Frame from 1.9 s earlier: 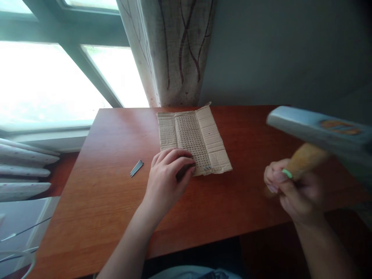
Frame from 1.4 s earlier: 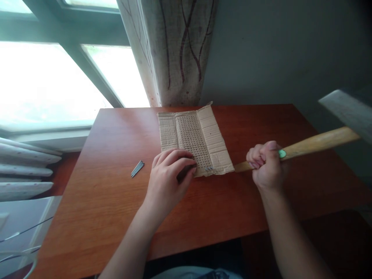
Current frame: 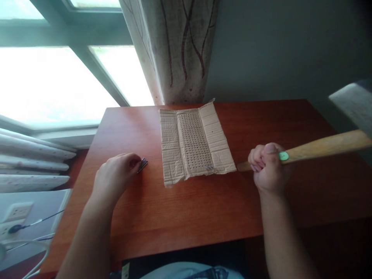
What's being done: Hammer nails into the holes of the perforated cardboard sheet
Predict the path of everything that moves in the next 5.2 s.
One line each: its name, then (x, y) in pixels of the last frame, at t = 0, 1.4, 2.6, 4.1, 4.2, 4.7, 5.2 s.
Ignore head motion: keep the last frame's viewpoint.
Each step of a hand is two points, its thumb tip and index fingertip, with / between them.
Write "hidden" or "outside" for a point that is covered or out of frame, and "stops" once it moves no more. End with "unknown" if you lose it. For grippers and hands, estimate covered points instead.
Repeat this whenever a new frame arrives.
wooden-handled hammer: (314, 148) (323, 155) (325, 155) (325, 156) (324, 155) (323, 154) (272, 158)
left hand: (141, 162)/(140, 165) (197, 169)/(200, 169) (198, 166)/(202, 167) (201, 167)/(205, 168) stops
right hand: (267, 144)/(267, 166) (271, 147)/(270, 168) (272, 148)/(272, 169) (272, 147)/(272, 170) (273, 147)/(271, 169) (271, 147)/(270, 168) (267, 180)/(271, 188)

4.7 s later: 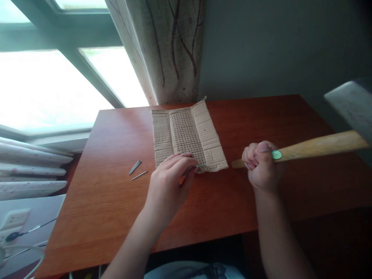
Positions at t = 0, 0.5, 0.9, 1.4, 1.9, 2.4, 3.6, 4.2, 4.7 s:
wooden-handled hammer: (308, 148) (261, 154) (253, 174) (249, 176) (251, 175) (245, 173) (243, 172) stops
right hand: (259, 142)/(260, 164) (257, 175)/(261, 183) (260, 192)/(263, 195) (256, 194)/(260, 194) (257, 191)/(258, 192) (252, 189)/(259, 194) (251, 188)/(258, 194) stops

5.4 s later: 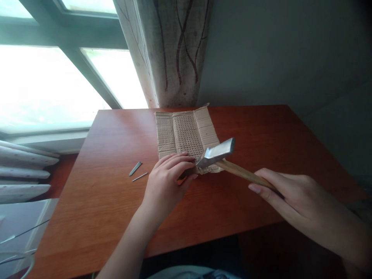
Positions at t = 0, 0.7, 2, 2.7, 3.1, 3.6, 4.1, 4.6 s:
wooden-handled hammer: (242, 172) (241, 171) (300, 139) (289, 146) (292, 146) stops
steel nail: (139, 177) (139, 177) (139, 177) (143, 177) (137, 176) (193, 165) stops
left hand: (194, 173)/(196, 169) (195, 172)/(196, 169) (195, 174)/(195, 167) (140, 180)/(141, 179) (139, 182)/(140, 179) (191, 167)/(195, 166) stops
right hand: (251, 187)/(255, 192) (251, 186)/(257, 191) (268, 150)/(272, 163) (258, 145)/(256, 162) stops

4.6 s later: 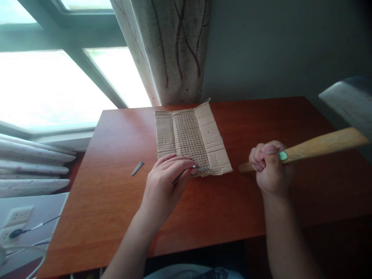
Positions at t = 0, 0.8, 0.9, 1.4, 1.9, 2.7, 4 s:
wooden-handled hammer: (312, 147) (313, 148) (313, 148) (313, 147) (258, 150) (255, 184) (251, 180)
right hand: (265, 145)/(267, 163) (264, 144)/(267, 162) (264, 145)/(267, 163) (264, 145)/(267, 163) (252, 172)/(256, 174) (259, 198)/(265, 206) (258, 196)/(268, 209)

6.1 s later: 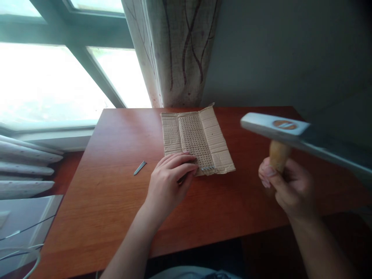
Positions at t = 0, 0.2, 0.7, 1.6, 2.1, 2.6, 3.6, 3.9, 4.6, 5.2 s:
wooden-handled hammer: (280, 153) (317, 146) (306, 147) (303, 161) (303, 162) (306, 163) (307, 164) (307, 164) (305, 166) (316, 166)
steel nail: hidden hidden hidden hidden hidden hidden (143, 166) (146, 168) (178, 169) (196, 166)
left hand: (194, 170)/(199, 171) (194, 170)/(199, 170) (194, 169)/(200, 169) (138, 170)/(138, 171) (141, 168)/(140, 170) (143, 168)/(142, 171) (143, 167)/(141, 169) (144, 169)/(141, 173) (181, 174)/(182, 170) (198, 168)/(200, 168)
right hand: (263, 166)/(265, 173) (277, 146)/(273, 165) (268, 145)/(266, 164) (262, 152)/(263, 173) (262, 152)/(264, 173) (265, 153)/(266, 173) (265, 153)/(266, 173) (265, 153)/(267, 174) (263, 155)/(264, 174) (273, 154)/(271, 174)

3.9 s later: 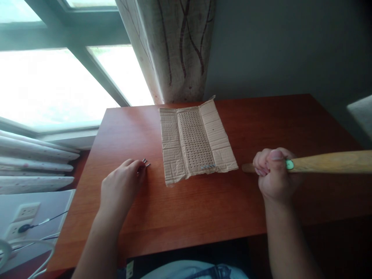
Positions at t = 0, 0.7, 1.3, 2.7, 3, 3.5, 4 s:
wooden-handled hammer: (324, 163) (321, 165) (336, 165) (333, 164) stops
steel nail: (147, 166) (175, 168) (194, 164) stops
left hand: (145, 167)/(143, 170) (178, 173)/(179, 169) (197, 167)/(199, 167) stops
right hand: (271, 150)/(274, 173) (269, 152)/(271, 173) (281, 151)/(279, 173) stops

